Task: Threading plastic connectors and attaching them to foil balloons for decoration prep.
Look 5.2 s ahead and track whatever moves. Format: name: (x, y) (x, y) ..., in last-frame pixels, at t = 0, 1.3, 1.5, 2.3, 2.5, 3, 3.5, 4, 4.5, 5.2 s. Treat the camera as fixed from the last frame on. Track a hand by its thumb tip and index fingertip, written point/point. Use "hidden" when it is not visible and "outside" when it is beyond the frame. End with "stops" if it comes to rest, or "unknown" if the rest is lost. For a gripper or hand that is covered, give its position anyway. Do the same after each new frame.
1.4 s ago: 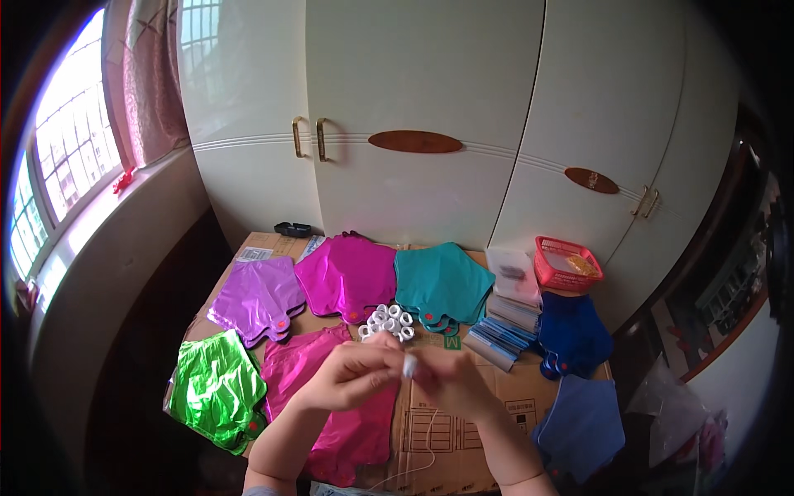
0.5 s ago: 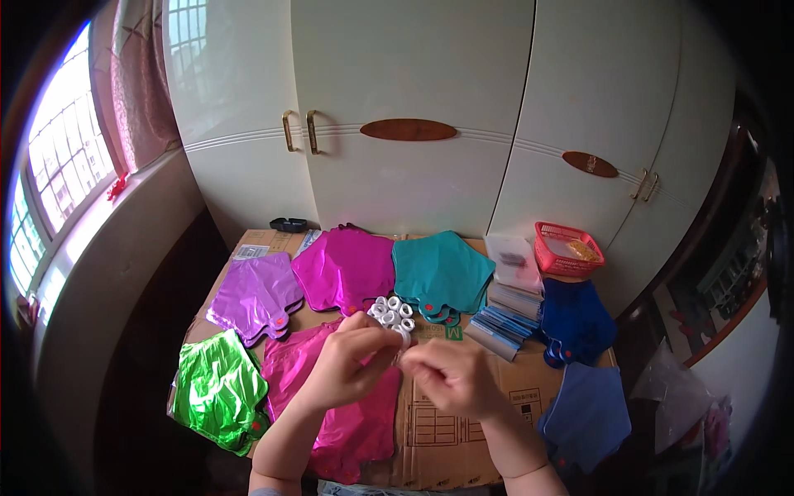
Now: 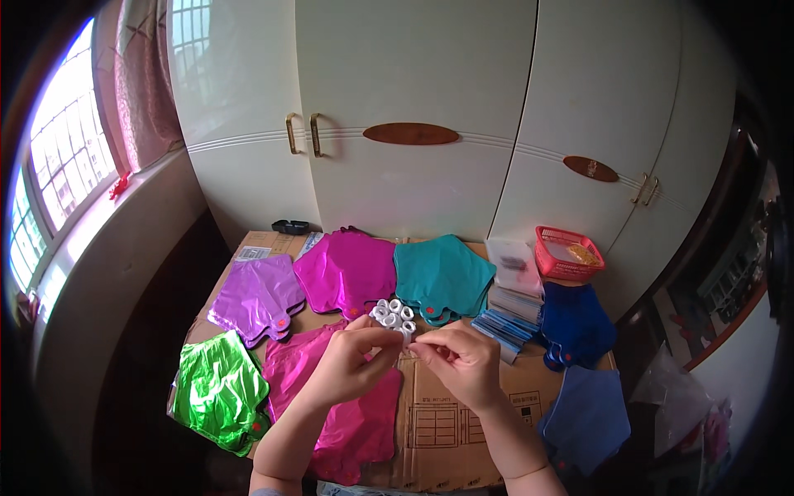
white ribbon coil: (407, 343) (415, 345) (413, 348) (405, 356) (403, 359) (402, 356) (403, 352) (402, 356) (412, 335) (398, 307)
left hand: (394, 353)/(406, 340) (410, 357)/(414, 345) (411, 360)/(417, 355) (401, 354)/(403, 361) (398, 364)/(401, 366) (396, 362)/(402, 362) (398, 360)/(403, 361) (400, 359)/(401, 359) (369, 314)/(365, 309) (324, 295)/(325, 293)
right hand: (416, 346)/(421, 340) (410, 351)/(426, 340) (416, 351)/(413, 339) (410, 367)/(419, 359) (406, 370)/(419, 363) (405, 363)/(410, 351) (409, 351)/(413, 345) (412, 361)/(407, 351) (417, 330)/(416, 327) (399, 302)/(400, 302)

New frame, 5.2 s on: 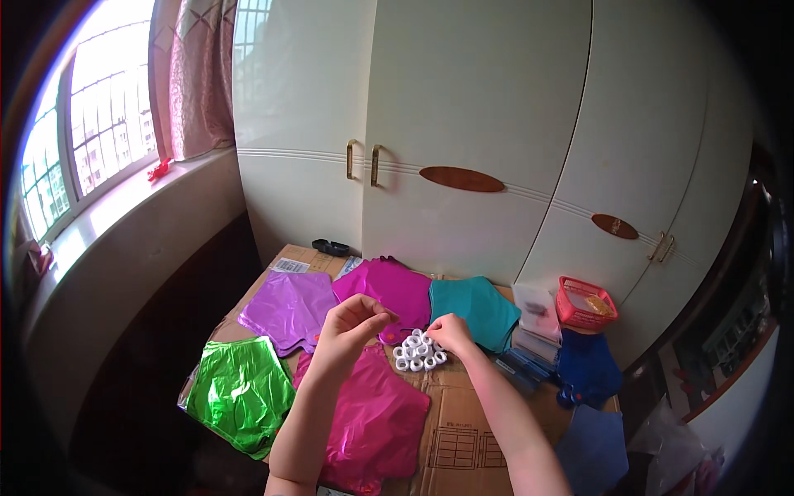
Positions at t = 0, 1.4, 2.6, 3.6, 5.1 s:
white ribbon coil: hidden hidden hidden (193, 452) outside
left hand: (384, 316)/(384, 315) outside outside (155, 407)/(155, 413) outside
right hand: (429, 333)/(429, 333) outside outside outside outside

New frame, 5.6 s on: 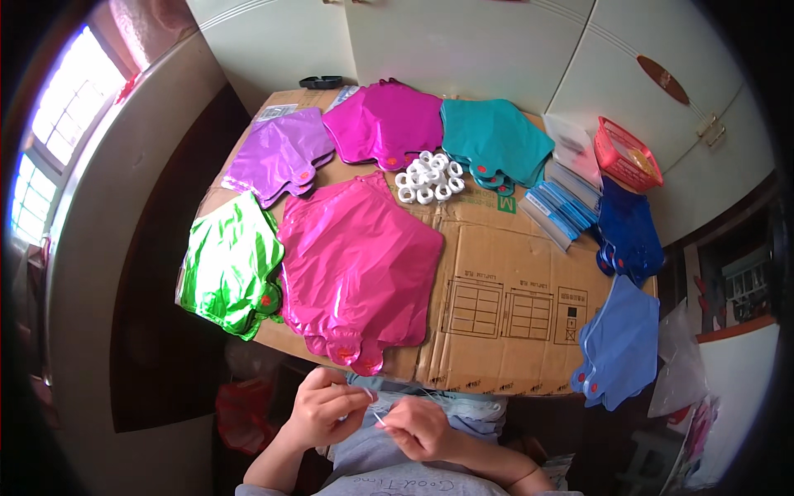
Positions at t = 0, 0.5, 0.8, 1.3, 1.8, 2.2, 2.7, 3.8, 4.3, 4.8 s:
white ribbon coil: (376, 412) (304, 411) (306, 415) (313, 408) (320, 382) (318, 389) (191, 353) (80, 308) (354, 381) (358, 372)
bundle of white ribbon strands: (447, 402) (447, 402) (447, 402) (447, 402) (447, 402) (379, 394) (378, 400) (376, 411) (413, 405) (413, 405)
left hand: (358, 407)/(372, 398) (302, 424)/(307, 423) (295, 425)/(304, 417) (307, 408)/(314, 402) (318, 400)/(321, 394) (317, 394)/(313, 391) (184, 354)/(185, 358) (83, 302)/(78, 299) (334, 386)/(352, 383) (355, 386)/(365, 380)
right hand: (380, 425)/(379, 418) (330, 418)/(329, 413) (323, 410)/(324, 407) (323, 405)/(323, 402) (329, 401)/(330, 397) (397, 422)/(398, 385) (464, 412)/(465, 412) (397, 451)/(384, 412) (393, 366)/(381, 361) (375, 403)/(375, 395)

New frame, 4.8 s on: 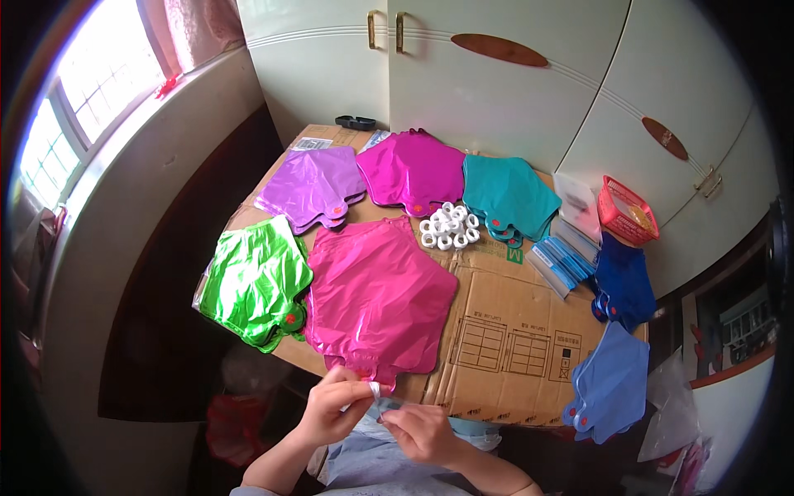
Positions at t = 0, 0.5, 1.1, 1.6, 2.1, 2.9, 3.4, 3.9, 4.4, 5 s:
white ribbon coil: (375, 389) (358, 408) (304, 413) (208, 358) (124, 329) (438, 260) (494, 241) (483, 228) (484, 252) (481, 238)
left hand: (370, 402)/(381, 396) (354, 427)/(363, 420) (302, 429)/(313, 419) (198, 360)/(203, 356) (96, 325)/(100, 311) (428, 277)/(449, 268) (476, 250)/(488, 245) stops
right hand: (387, 419)/(388, 411) (371, 419)/(371, 414) (327, 428)/(328, 424) (344, 415)/(340, 411) (326, 420)/(321, 414) (449, 301)/(445, 248) (513, 230)/(510, 226) (491, 240)/(491, 234) (490, 242)/(488, 240) (480, 246)/(481, 240)

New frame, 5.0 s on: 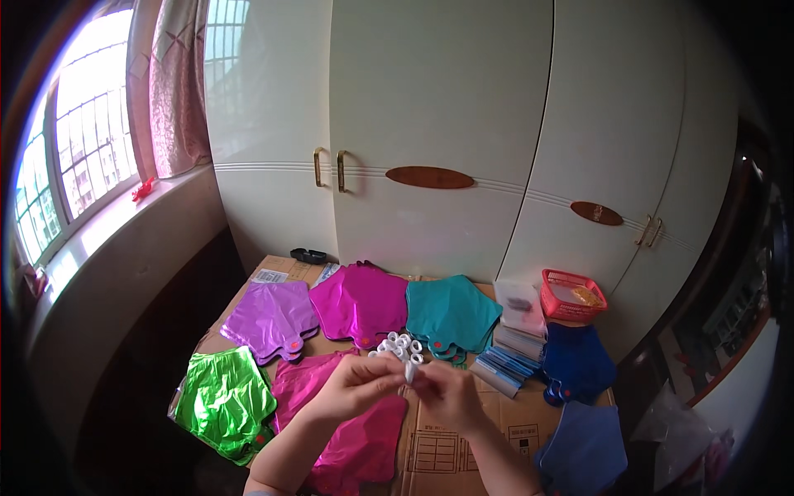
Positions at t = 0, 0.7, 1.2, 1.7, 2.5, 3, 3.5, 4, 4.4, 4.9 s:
white ribbon coil: (411, 372) (405, 358) (410, 378) (409, 368) (408, 375) (412, 381) (421, 347) (412, 349) (417, 348) hidden
left hand: (403, 385)/(414, 378) (399, 371)/(412, 361) (414, 390)/(417, 376) (398, 370)/(413, 374) (401, 384)/(412, 384) (411, 388)/(406, 374) (368, 338)/(361, 328) (358, 334)/(353, 329) (352, 347)/(345, 340) outside
right hand: (412, 377)/(412, 372) (409, 372)/(410, 365) (410, 381)/(429, 377) (417, 372)/(414, 363) (418, 387)/(413, 369) (419, 381)/(414, 377) (422, 344)/(423, 346) (413, 345)/(415, 343) (424, 341)/(420, 340) outside

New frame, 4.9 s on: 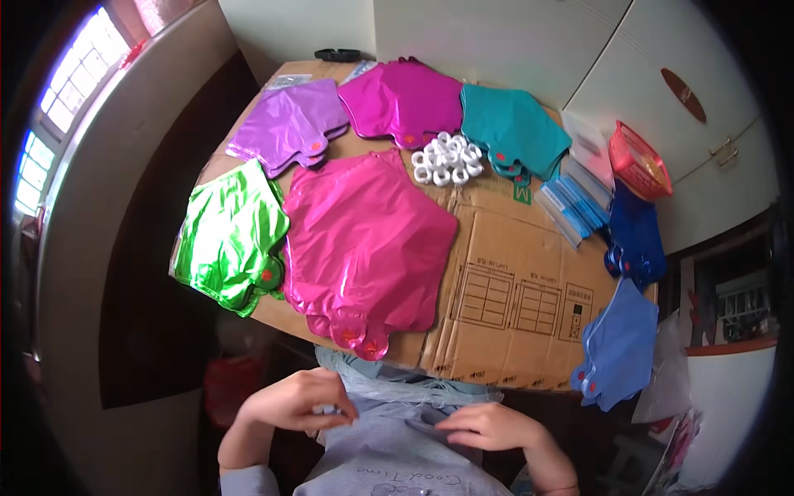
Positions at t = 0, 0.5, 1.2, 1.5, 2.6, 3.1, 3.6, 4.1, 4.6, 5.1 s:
white ribbon strand: hidden hidden (389, 389) (347, 394) (339, 393) (312, 395) (306, 373) (272, 357) (274, 354) (162, 348)
bundle of white ribbon strands: (403, 391) (414, 389) (414, 382) (430, 382) (430, 382) (430, 382) (430, 382) (422, 384) (387, 388) (384, 391)
left hand: (348, 422)/(353, 416) (394, 392)/(396, 384) (370, 391)/(371, 386) (286, 360)/(281, 355) (320, 394)/(322, 396) (301, 406)/(307, 396) (297, 383)/(303, 373) (262, 357)/(259, 353) (258, 351)/(255, 348) (98, 311)/(96, 317)
right hand: (454, 436)/(444, 425) (433, 378)/(426, 368) (428, 395)/(429, 390) (436, 429)/(438, 426) (362, 401)/(355, 403) (329, 392)/(328, 388) (316, 390)/(313, 388) (349, 384)/(340, 365) (450, 404)/(453, 402) (454, 401)/(458, 405)

